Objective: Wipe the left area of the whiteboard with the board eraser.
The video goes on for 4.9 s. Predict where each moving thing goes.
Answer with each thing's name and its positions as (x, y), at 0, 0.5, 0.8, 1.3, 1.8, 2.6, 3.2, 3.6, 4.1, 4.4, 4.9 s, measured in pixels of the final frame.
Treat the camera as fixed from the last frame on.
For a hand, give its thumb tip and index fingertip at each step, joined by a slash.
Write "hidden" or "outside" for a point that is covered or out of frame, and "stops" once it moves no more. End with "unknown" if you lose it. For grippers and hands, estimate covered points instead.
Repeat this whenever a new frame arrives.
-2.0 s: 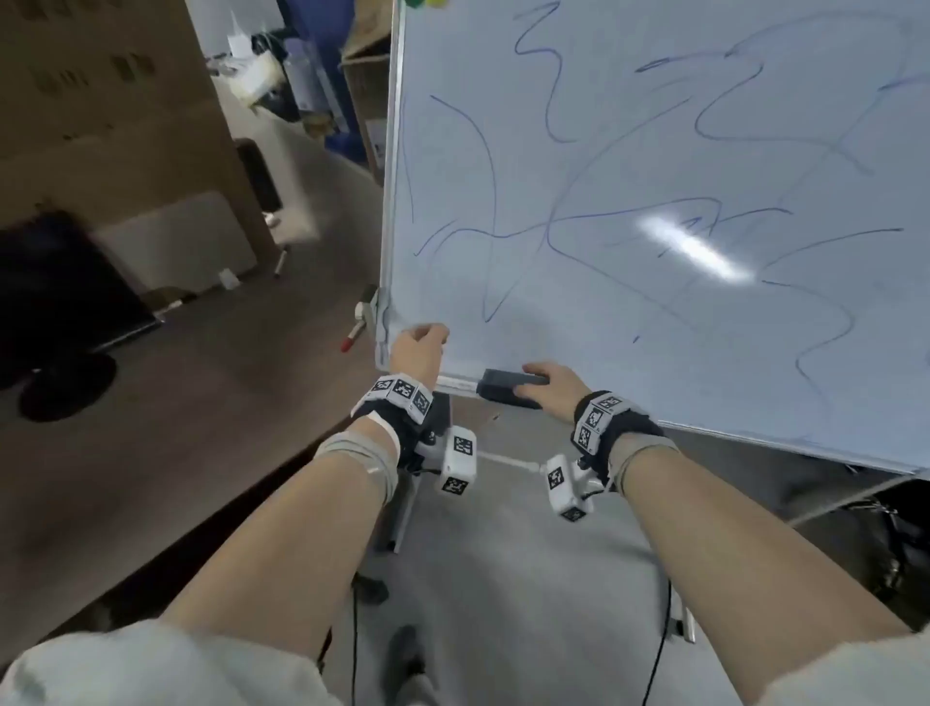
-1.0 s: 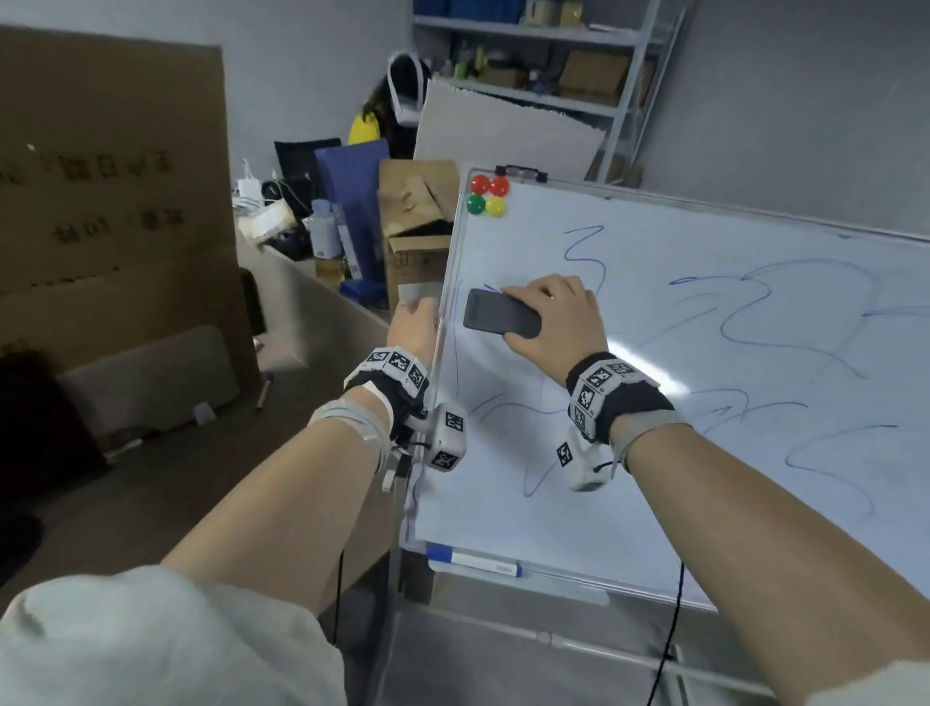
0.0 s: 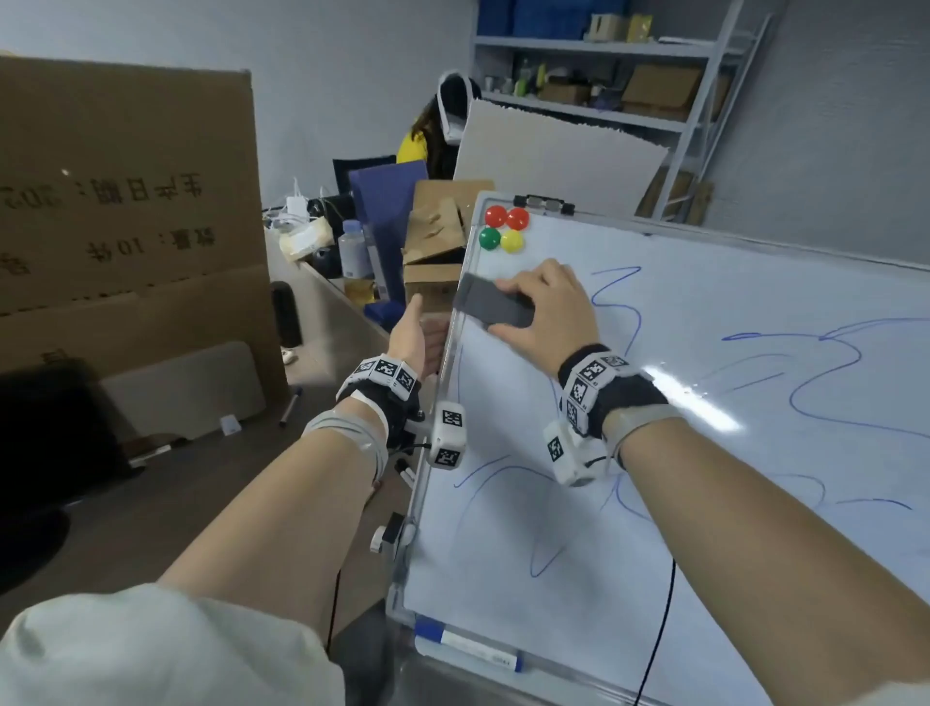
dark gray board eraser: (494, 303) (482, 336) (478, 400) (518, 403) (474, 424) (501, 454) (605, 410) (535, 574) (553, 510) (636, 416) (640, 396)
left hand: (426, 298)/(460, 329) (395, 345)/(452, 373) (401, 345)/(471, 376) (412, 351)/(466, 377) (386, 403)/(440, 439) (393, 435)/(442, 469) (439, 397)/(430, 412) (438, 432)/(444, 448) (428, 435)/(436, 455) (437, 391)/(437, 405) (446, 394)/(457, 405)
right hand: (492, 331)/(504, 291) (476, 370)/(492, 332) (480, 425)/(488, 387) (516, 430)/(534, 391) (475, 450)/(486, 411) (500, 482)/(517, 445) (602, 439)/(625, 405) (544, 613)/(543, 565) (552, 542)/(567, 502) (626, 443)/(659, 418) (623, 419)/(659, 401)

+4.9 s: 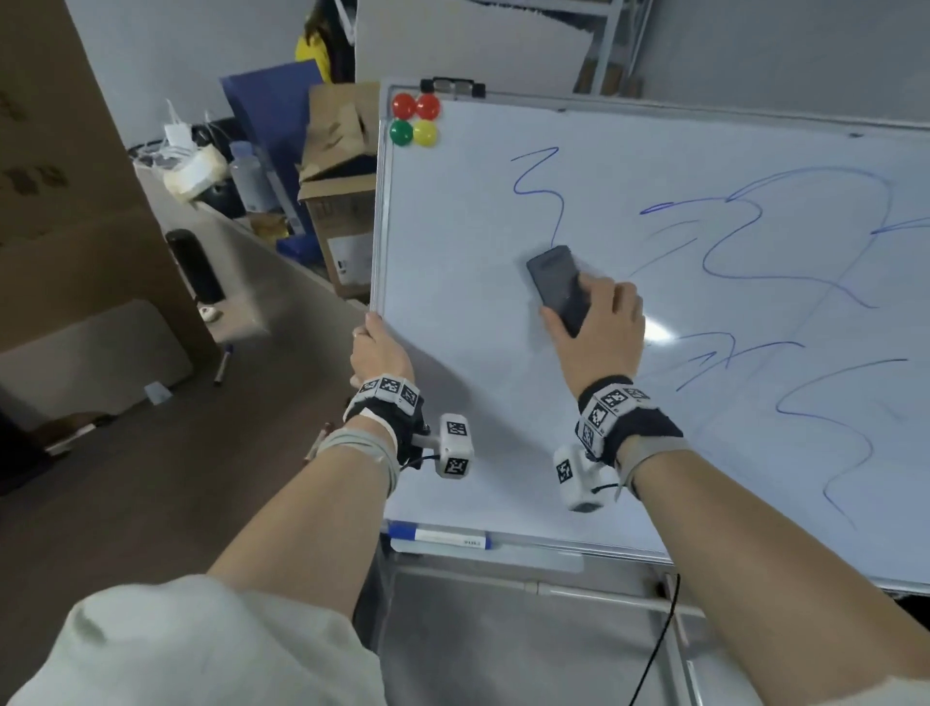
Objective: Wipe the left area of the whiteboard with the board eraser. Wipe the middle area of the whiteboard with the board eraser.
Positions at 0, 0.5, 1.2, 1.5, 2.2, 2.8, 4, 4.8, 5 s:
dark gray board eraser: (561, 288) (511, 305) (474, 247) (576, 164) (560, 167) (681, 198) (712, 212) (834, 181) (794, 185)
left hand: (367, 316)/(384, 328) (360, 317)/(376, 333) (360, 262)/(363, 282) (381, 232)/(371, 267) (375, 228)/(378, 252) (533, 162)/(500, 113) (634, 137)/(626, 99) (779, 123)/(754, 112) (777, 113)/(753, 108)
right hand: (547, 314)/(580, 291) (503, 330)/(531, 300) (472, 276)/(493, 240) (557, 186)/(595, 163) (542, 199)/(576, 170) (663, 222)/(706, 197) (686, 233)/(731, 196) (814, 207)/(852, 160) (778, 213)/(807, 162)

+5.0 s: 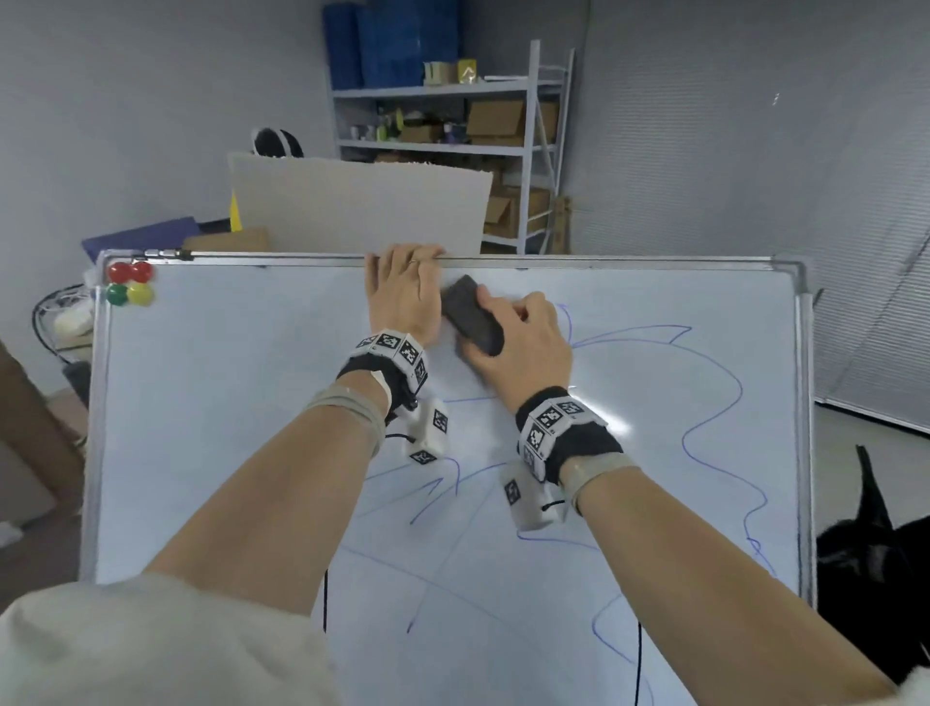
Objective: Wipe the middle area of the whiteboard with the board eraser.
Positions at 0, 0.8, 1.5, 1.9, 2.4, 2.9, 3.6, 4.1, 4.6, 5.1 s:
dark gray board eraser: (472, 316) (517, 336) (659, 326) (772, 333) (778, 356) (717, 446) (717, 434) (725, 415) (735, 443) (783, 518)
left hand: (422, 262)/(443, 252) (420, 257)/(431, 257) (597, 276)/(580, 256) (600, 276)/(584, 258) (615, 281)/(584, 254) (644, 362)/(628, 315) (623, 374)/(587, 319) (637, 381)/(597, 319) (661, 384)/(623, 329) (680, 476)/(661, 413)
right hand: (463, 342)/(480, 296) (502, 358)/(533, 320) (644, 346)/(675, 310) (754, 351)/(794, 319) (764, 371)/(806, 337) (712, 466)/(741, 427) (712, 455)/(743, 417) (711, 433)/(749, 404) (731, 467)/(763, 439) (762, 535)/(807, 518)

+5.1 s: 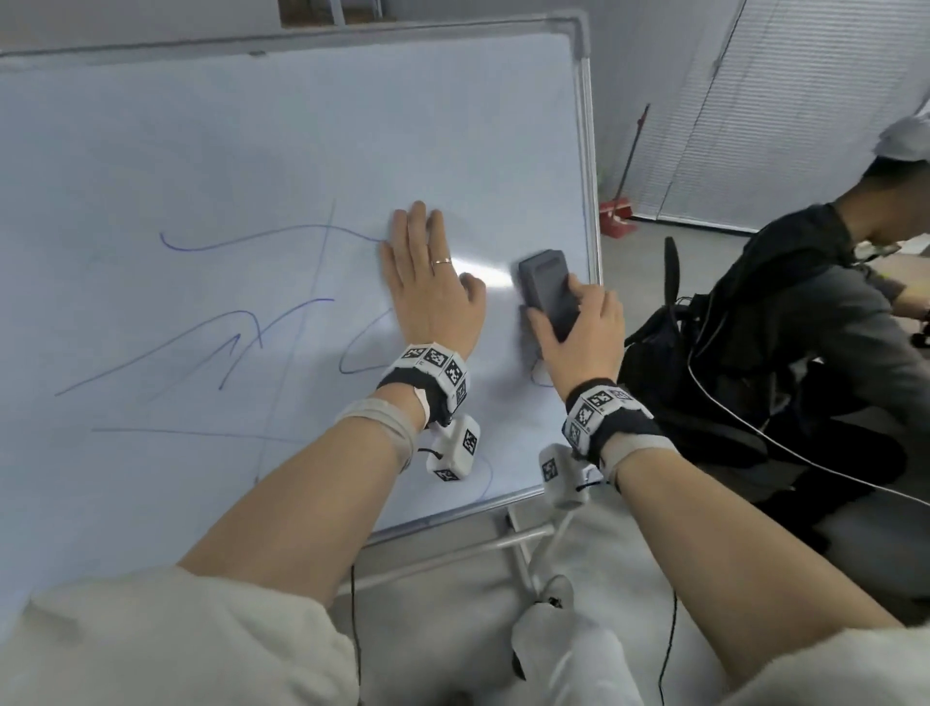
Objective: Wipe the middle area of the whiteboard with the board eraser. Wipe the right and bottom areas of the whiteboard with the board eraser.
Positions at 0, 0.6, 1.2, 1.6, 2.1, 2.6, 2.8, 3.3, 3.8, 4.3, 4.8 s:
dark gray board eraser: (549, 294) (544, 319) (549, 318) (529, 336) (550, 313) (585, 371) (566, 374) (447, 260) (289, 226) (286, 209) (245, 202)
left hand: (460, 279)/(432, 219) (468, 279)/(431, 228) (475, 275)/(435, 230) (468, 272)/(429, 230) (461, 271)/(438, 227) (473, 268)/(441, 225) (461, 269)/(427, 227) (305, 266)/(251, 221) (129, 228)/(47, 201) (111, 214)/(54, 196) (25, 241)/outside
right hand: (532, 313)/(569, 290) (536, 339)/(566, 313) (537, 340)/(572, 318) (510, 356)/(551, 340) (532, 334)/(571, 323) (562, 387)/(602, 384) (543, 389)/(584, 384) (430, 287)/(468, 264) (287, 259)/(318, 226) (273, 238)/(313, 212) (233, 231)/(272, 200)

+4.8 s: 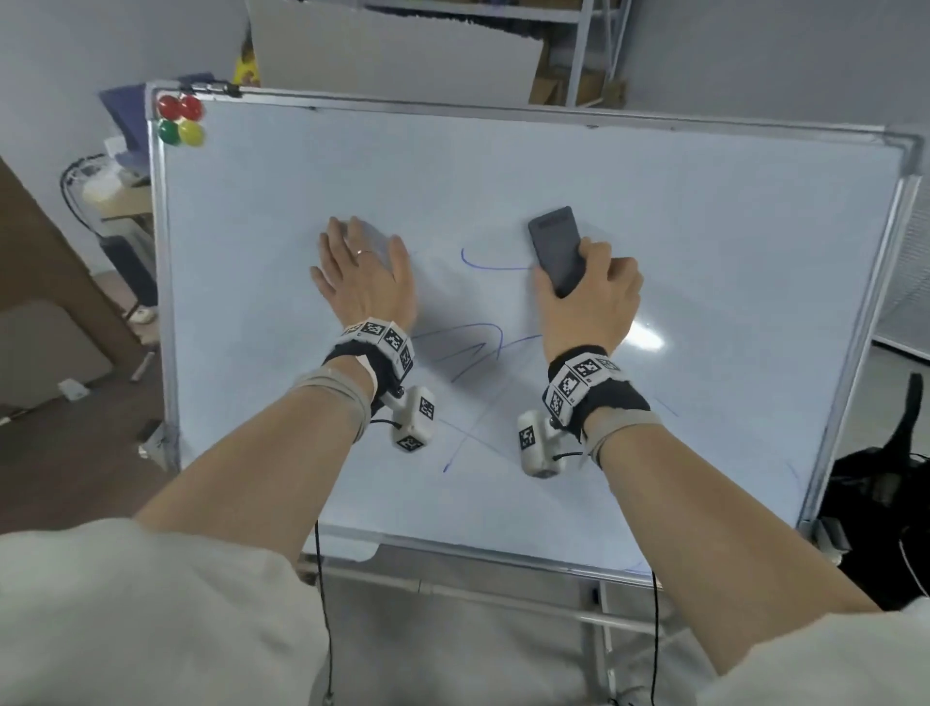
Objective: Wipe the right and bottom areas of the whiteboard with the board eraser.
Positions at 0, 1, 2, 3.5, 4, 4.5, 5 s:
dark gray board eraser: (558, 252) (352, 317) (405, 299) (415, 347) (506, 312) (461, 355) (429, 417)
left hand: (390, 243)/(350, 224) (263, 318)/(252, 310) (287, 351)/(294, 366) (305, 384)/(268, 382) (351, 386)/(304, 379) (357, 388)/(316, 381) (347, 411)/(301, 402)
right hand: (540, 273)/(579, 254) (364, 344)/(366, 300) (406, 330)/(422, 290) (421, 372)/(431, 333) (500, 341)/(524, 301) (463, 383)/(476, 342) (442, 445)/(442, 401)

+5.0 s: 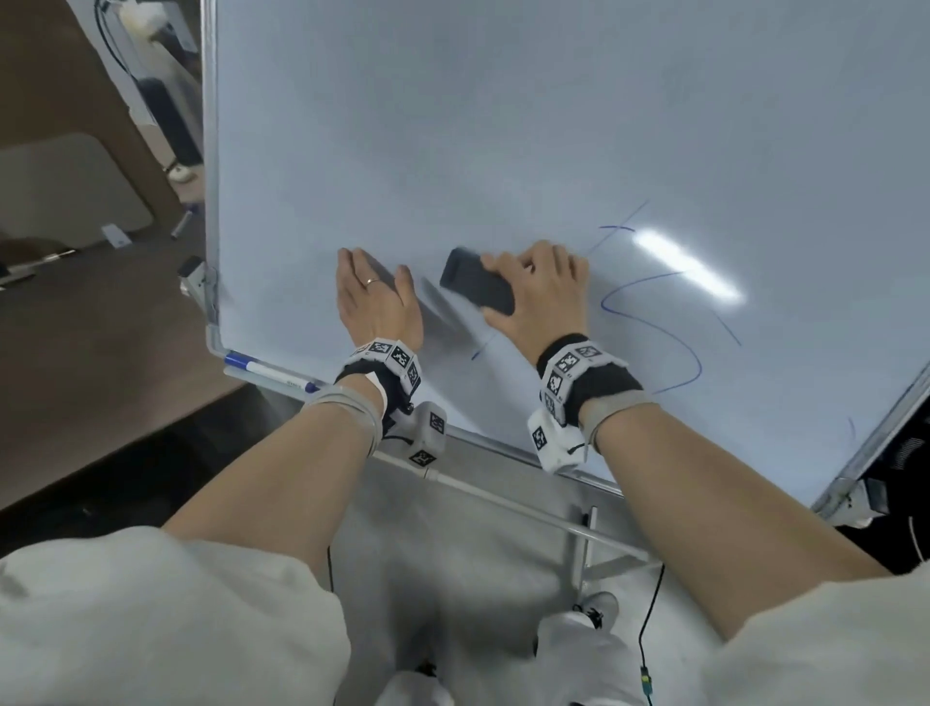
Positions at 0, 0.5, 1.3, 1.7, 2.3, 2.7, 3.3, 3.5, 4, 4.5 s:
dark gray board eraser: (480, 282) (541, 257) (628, 214) (571, 312) (589, 361) (618, 380) (688, 294) (747, 277) (887, 427) (760, 357)
left hand: (395, 269)/(349, 255) (427, 264)/(379, 245) (482, 228)/(420, 201) (493, 241)/(439, 209) (525, 281)/(468, 246) (556, 307)/(504, 263) (577, 295)/(532, 243) (587, 294)/(543, 242) (632, 307)/(591, 255) (615, 307)/(581, 254)
right hand: (488, 314)/(495, 268) (544, 290)/(561, 245) (614, 247)/(651, 207) (575, 337)/(583, 289) (590, 392)/(607, 348) (617, 404)/(638, 370) (673, 320)/(714, 295) (717, 298)/(764, 288) (849, 416)/(893, 448) (734, 374)/(779, 375)

